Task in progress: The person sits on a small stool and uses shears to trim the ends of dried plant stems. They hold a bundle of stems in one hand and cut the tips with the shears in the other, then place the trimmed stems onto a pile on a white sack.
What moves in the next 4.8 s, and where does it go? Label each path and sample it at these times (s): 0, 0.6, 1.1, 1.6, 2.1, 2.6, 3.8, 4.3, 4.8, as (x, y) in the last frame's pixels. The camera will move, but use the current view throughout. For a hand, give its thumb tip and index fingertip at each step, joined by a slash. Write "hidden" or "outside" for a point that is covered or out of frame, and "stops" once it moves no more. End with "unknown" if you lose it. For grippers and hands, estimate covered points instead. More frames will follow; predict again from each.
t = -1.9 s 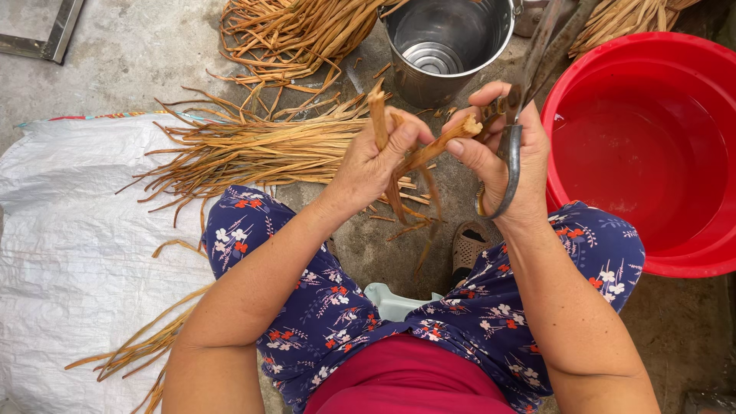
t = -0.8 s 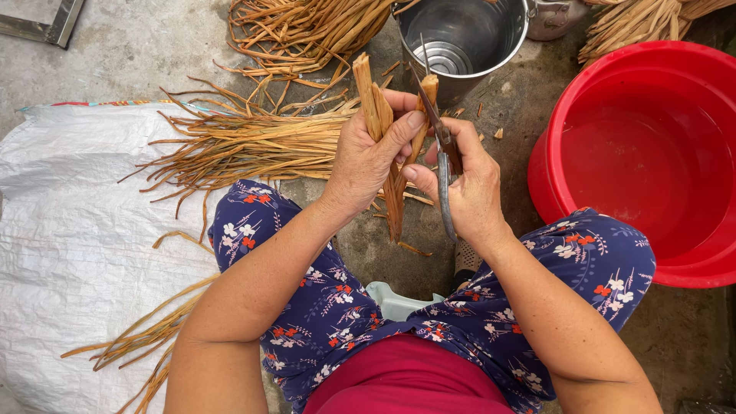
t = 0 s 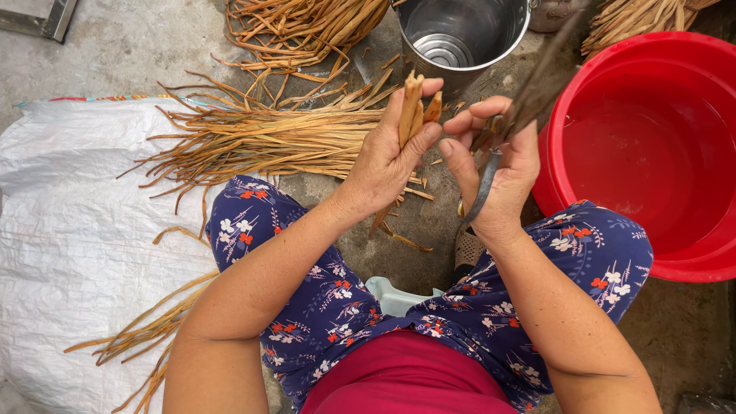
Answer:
metal shears: (506, 127) (535, 94) (471, 118) (433, 127) (421, 125) (556, 77) (410, 166) (430, 163) (421, 142)
small bundle of dried stems: (405, 138) (411, 162) (395, 152) (387, 146) (384, 108) (467, 137) (247, 55) (255, 58) (264, 64)
left hand: (437, 130)/(435, 87) (433, 146)/(449, 122) (419, 122)/(421, 112) (407, 103)/(410, 100) (400, 62)/(407, 53) (473, 227)/(475, 226) (177, 40)/(202, 23) (184, 43)/(208, 42) (190, 45)/(212, 42)
right hand: (443, 139)/(477, 114) (462, 137)/(493, 89) (423, 146)/(458, 92) (403, 157)/(421, 126) (391, 159)/(407, 109) (502, 64)/(516, 44) (415, 170)/(386, 173) (439, 159)/(409, 174) (436, 137)/(400, 150)

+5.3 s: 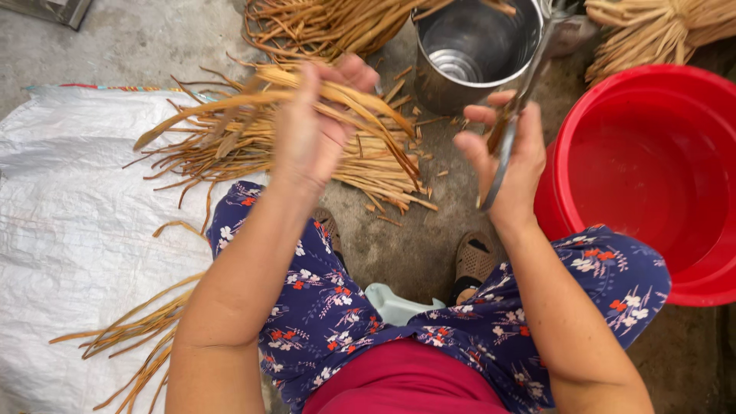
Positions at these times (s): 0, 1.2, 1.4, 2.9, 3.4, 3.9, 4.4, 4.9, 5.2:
metal shears: (514, 113) (407, 226) (410, 226) (588, 176) (601, 194) (613, 209) (581, 165) (551, 154) (532, 155)
small bundle of dried stems: (299, 98) (295, 86) (307, 99) hidden (175, 280) (203, 294) hidden hidden hidden
bundle of thick dried stems: hidden hidden hidden hidden hidden hidden hidden (315, 178) (310, 154)
left hand: (304, 64)/(331, 75) (238, 16)/(258, 3) (244, 14)/(264, 11) unknown
right hand: (454, 135)/(491, 102) (409, 235)/(409, 212) (410, 238)/(408, 215) (553, 147)/(559, 122) unknown

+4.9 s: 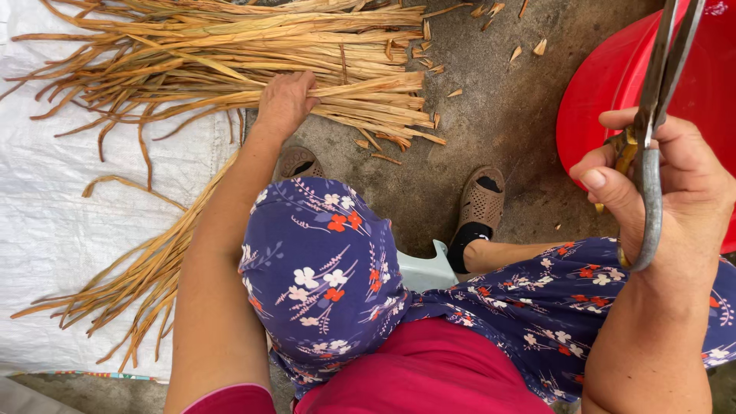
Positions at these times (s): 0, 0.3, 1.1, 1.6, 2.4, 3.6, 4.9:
metal shears: (646, 129) (618, 127) (604, 37) (536, 102) outside (630, 65) (654, 82)
bundle of thick dried stems: (282, 92) (272, 64) (459, 75) (517, 84) (518, 168) (456, 139) (451, 133)
left hand: (320, 100)/(312, 87) (303, 69)/(294, 53) (434, 118)/(434, 83) (499, 192)/(485, 36) (499, 199)/(515, 163) (487, 132)/(495, 118) (487, 137)/(494, 107)
right hand: (581, 170)/(611, 122) (564, 159)/(590, 111) (585, 75)/(520, 5) (469, 133)/(497, 40) (662, 156)/(718, 23) (530, 135)/(631, 17) (559, 132)/(630, 50)

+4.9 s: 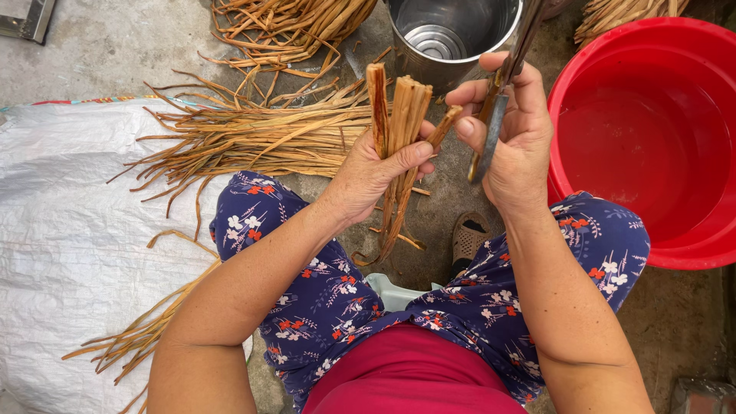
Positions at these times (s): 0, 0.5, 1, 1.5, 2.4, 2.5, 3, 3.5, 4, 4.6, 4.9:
metal shears: (503, 86) (426, 129) (424, 128) (502, 112) (492, 113) (463, 122) (430, 132) (475, 126) (510, 119) (511, 122) (498, 126)
bundle of thick dried stems: (400, 149) (384, 127) (382, 126) (399, 139) (387, 136) (382, 134) (381, 127) (386, 129) (412, 132) (407, 140) (416, 138)
left hand: (422, 146)/(429, 132) (403, 119)/(413, 115) (397, 119)/(406, 112) (418, 132)/(435, 123) (415, 144)/(420, 127) (404, 134)/(410, 117) (405, 129)/(410, 117) (406, 129)/(418, 117) (420, 149)/(423, 96) (421, 170)/(421, 102) (433, 158)/(428, 110)
right hand: (456, 126)/(485, 74) (394, 184)/(426, 116) (399, 168)/(428, 118) (446, 138)/(477, 108) (437, 145)/(471, 100) (417, 160)/(452, 105) (391, 173)/(427, 123) (431, 141)/(457, 112) (442, 141)/(472, 111) (443, 139)/(476, 106) (446, 126)/(485, 95)

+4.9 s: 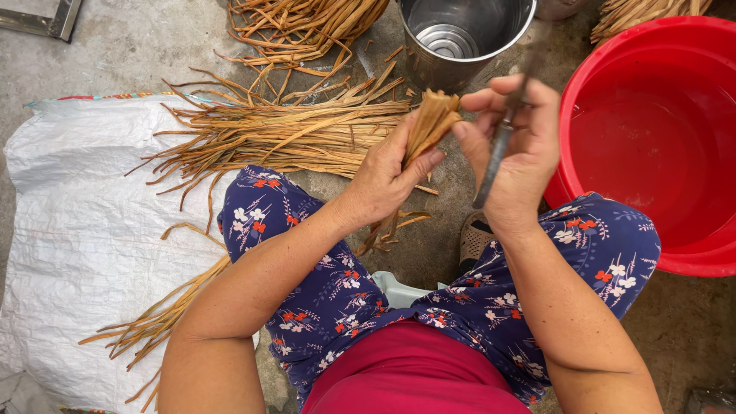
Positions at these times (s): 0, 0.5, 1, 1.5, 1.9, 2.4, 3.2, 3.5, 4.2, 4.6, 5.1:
metal shears: (506, 124) (495, 115) (565, 73) (670, 69) (686, 88) (705, 109) (574, 67) (413, 191) (396, 246) (535, 91) (455, 147)
bundle of thick dried stems: (423, 136) (423, 142) (419, 147) (403, 145) (224, 136) (216, 142) (315, 144) (367, 170) (263, 101) (369, 140) (370, 134)
left hand: (440, 157)/(436, 109) (446, 162)/(431, 117) (445, 177)/(436, 130) (426, 177)/(406, 151) (250, 107)/(214, 72) (226, 90)/(212, 85) (349, 111)/(346, 100) (383, 106)/(404, 104) (243, 50)/(249, 32) (392, 142)/(406, 127) (407, 125)/(409, 112)
right hand: (453, 124)/(493, 94) (448, 132)/(477, 97) (493, 111)/(527, 66) (596, 90)/(631, 34) (700, 105)/outside (642, 71)/(691, 51) (505, 98)/(527, 65) (391, 197)/(380, 171) (412, 267)/(391, 244) (483, 128)/(500, 96) (424, 146)/(447, 114)

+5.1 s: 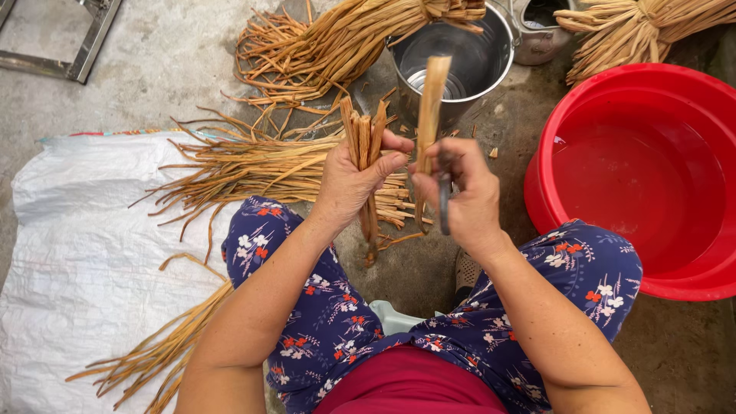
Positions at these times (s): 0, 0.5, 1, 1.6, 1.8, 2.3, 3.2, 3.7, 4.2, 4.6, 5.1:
metal shears: (445, 178) (479, 149) (465, 148) (423, 165) (421, 166) (435, 161) (481, 142) (534, 122) (607, 126) (531, 128) (448, 189)
bundle of thick dried stems: (366, 167) (372, 174) (378, 179) (372, 173) (372, 174) (383, 180) (392, 171) (450, 160) (373, 133) (261, 117) (247, 114)
left hand: (400, 158)/(401, 147) (400, 158)/(405, 139) (406, 164)/(405, 152) (396, 153)/(391, 148) (394, 152)/(388, 146) (409, 159)/(404, 153) (426, 181)/(410, 138) (427, 221)/(430, 180) (383, 171)/(394, 195) (211, 97)/(231, 91) (171, 108)/(188, 99)
right hand: (416, 178)/(436, 148) (427, 170)/(459, 137) (417, 175)/(449, 130) (390, 206)/(421, 153) (390, 203)/(418, 160) (407, 184)/(420, 160) (439, 175)/(454, 132) (486, 118)/(515, 94) (603, 74)/(606, 64) (498, 134)/(513, 110) (424, 214)/(424, 185)

